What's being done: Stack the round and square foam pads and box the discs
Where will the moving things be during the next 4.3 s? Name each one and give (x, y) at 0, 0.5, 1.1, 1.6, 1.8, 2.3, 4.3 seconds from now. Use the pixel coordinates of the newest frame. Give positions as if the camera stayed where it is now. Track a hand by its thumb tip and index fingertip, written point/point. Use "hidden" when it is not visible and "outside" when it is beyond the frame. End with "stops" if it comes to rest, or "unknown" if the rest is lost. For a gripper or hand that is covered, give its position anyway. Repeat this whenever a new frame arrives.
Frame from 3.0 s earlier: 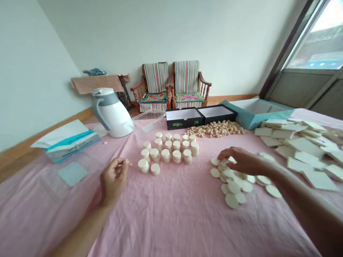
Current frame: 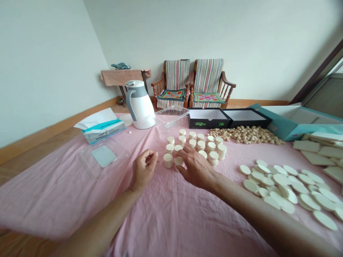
round cream foam pad: (245, 169) (245, 169) (245, 175) (245, 180) (219, 169) (180, 161) (180, 160)
pile of round foam pads: (289, 188) (289, 188) (289, 188) (289, 188) (289, 188) (289, 188) (328, 193)
left hand: (157, 154)/(157, 161) (158, 154)/(157, 161) (157, 154)/(156, 160) (159, 154)/(157, 160) (158, 154)/(158, 160) (157, 154)/(157, 161) outside/(318, 239)
right hand: (180, 164)/(177, 159) (179, 166)/(176, 159) (231, 172)/(226, 168) (248, 183)/(242, 183) (222, 173)/(218, 172) (186, 166)/(179, 164) unknown

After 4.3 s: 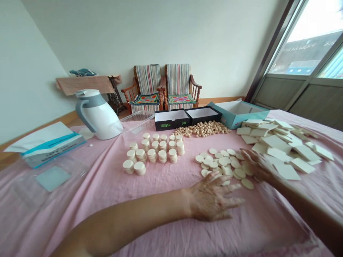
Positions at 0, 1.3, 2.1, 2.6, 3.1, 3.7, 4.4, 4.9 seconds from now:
pile of round foam pads: (225, 167) (207, 165) (208, 163) (205, 153) (195, 160) stops
round cream foam pad: hidden hidden hidden (244, 178) (237, 174) (188, 148) hidden hidden
round cream foam pad: hidden hidden hidden hidden hidden hidden (188, 157) (153, 174)
left hand: (234, 220)/(240, 203) (178, 187)/(183, 182) (218, 200)/(224, 190) (211, 165)/(215, 161) (185, 179)/(191, 174) (171, 188)/(177, 181) (157, 185)/(163, 183) (129, 168)/(128, 161)

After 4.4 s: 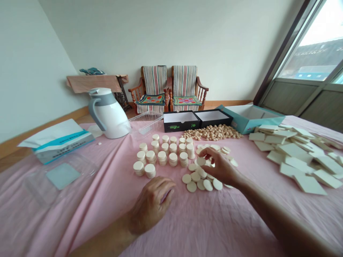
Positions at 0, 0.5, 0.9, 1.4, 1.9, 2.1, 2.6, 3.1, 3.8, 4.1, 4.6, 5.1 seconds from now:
round cream foam pad: (201, 161) (165, 177) (164, 178) (162, 172) (162, 172) (162, 172) hidden hidden hidden hidden hidden hidden
round cream foam pad: hidden hidden hidden (185, 180) (186, 178) (170, 172) (162, 172) (162, 172) (162, 172) hidden hidden hidden
round cream foam pad: hidden hidden hidden hidden hidden hidden hidden (192, 167) (166, 171) (161, 171) stops
round cream foam pad: hidden hidden hidden hidden hidden hidden hidden hidden (202, 174) (202, 174) (202, 173) (180, 169)
left hand: (171, 189)/(177, 188) (143, 170)/(142, 162) (139, 165)/(137, 158) (139, 163)/(137, 158) stops
right hand: (205, 166)/(201, 160) (174, 178)/(162, 175) (166, 180)/(164, 179) (183, 170)/(178, 170) (187, 180)/(185, 179) (175, 176)/(169, 173) (172, 171)/(163, 171) (195, 169)/(194, 167) (171, 174)/(166, 170) (168, 173)/(162, 170) (207, 175)/(201, 170) (185, 172)/(182, 170)

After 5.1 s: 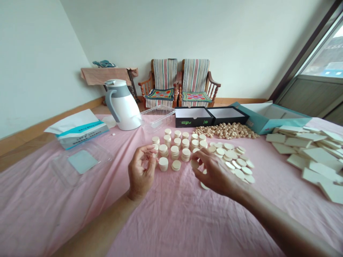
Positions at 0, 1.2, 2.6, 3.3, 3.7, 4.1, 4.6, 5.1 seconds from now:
round cream foam pad: (195, 164) (177, 163) hidden hidden hidden hidden hidden hidden
round cream foam pad: hidden (207, 173) (176, 163) stops
round cream foam pad: hidden hidden hidden hidden (207, 175) (207, 175) (188, 172) (185, 173)
left hand: (155, 154)/(154, 149) (158, 155)/(155, 150) (174, 186)/(177, 190) (174, 183)/(178, 182) (173, 184)/(175, 189) (169, 183)/(172, 187) (170, 183)/(174, 184) (171, 185)/(176, 182)
right hand: (199, 168)/(196, 166) (211, 177)/(208, 174) (189, 171)/(178, 160) (188, 171)/(180, 166) (217, 168)/(209, 168) (214, 171)/(210, 168) (194, 179)/(181, 167) (190, 179)/(177, 165)

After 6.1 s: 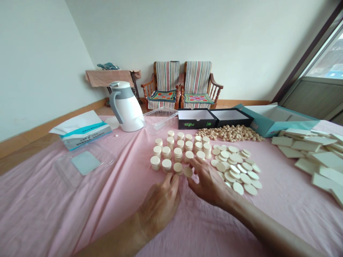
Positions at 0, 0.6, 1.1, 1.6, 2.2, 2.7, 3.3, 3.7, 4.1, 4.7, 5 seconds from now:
round cream foam pad: (188, 172) (177, 165) (177, 167) (178, 167) (178, 167) (178, 167) hidden hidden hidden hidden hidden
round cream foam pad: hidden hidden hidden hidden (211, 178) (191, 169) (178, 164) stops
round cream foam pad: hidden hidden hidden hidden (209, 190) (209, 190) (209, 190) (209, 190) (209, 192) (203, 181) (185, 161)
left hand: (175, 188)/(180, 185) (176, 196)/(183, 193) (177, 193)/(185, 189) (179, 193)/(181, 194) (176, 177)/(169, 189) (156, 156)/(153, 169) (174, 186)/(177, 190) (172, 181)/(178, 184) (173, 180)/(180, 180) (162, 168)/(169, 169) (160, 167)/(166, 169)
right hand: (193, 177)/(186, 169) (180, 169)/(175, 164) (182, 172)/(174, 164) (188, 170)/(179, 163) (215, 184)/(208, 182) (197, 175)/(193, 171) (197, 162)/(195, 163) (209, 164)/(205, 165) (211, 184)/(205, 181) (207, 183)/(202, 181) (191, 165)/(183, 161)

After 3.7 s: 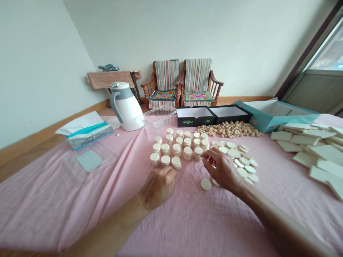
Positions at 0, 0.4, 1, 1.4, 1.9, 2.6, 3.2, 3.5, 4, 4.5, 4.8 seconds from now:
round cream foam pad: (206, 184) (205, 185) (199, 175) (182, 156) (176, 157) (176, 156) (176, 156) (176, 156) hidden hidden hidden
round cream foam pad: hidden hidden hidden hidden hidden (217, 180) (196, 179) (196, 181) (179, 154) (175, 156) (175, 156)
left hand: (170, 176)/(177, 178) (171, 175)/(179, 175) (160, 163)/(166, 165) (158, 162)/(164, 164) (157, 162)/(163, 164) (159, 162)/(164, 165) (159, 162)/(165, 162) (155, 158)/(160, 154) (154, 158)/(159, 155) stops
right hand: (205, 159)/(202, 160) (208, 178)/(202, 175) (204, 177)/(199, 175) (188, 160)/(181, 157) (176, 160)/(179, 156) (222, 161)/(219, 159) (202, 172)/(199, 172) (201, 185)/(194, 184) (183, 157)/(178, 154) (180, 160)/(175, 158) (179, 161)/(174, 156)

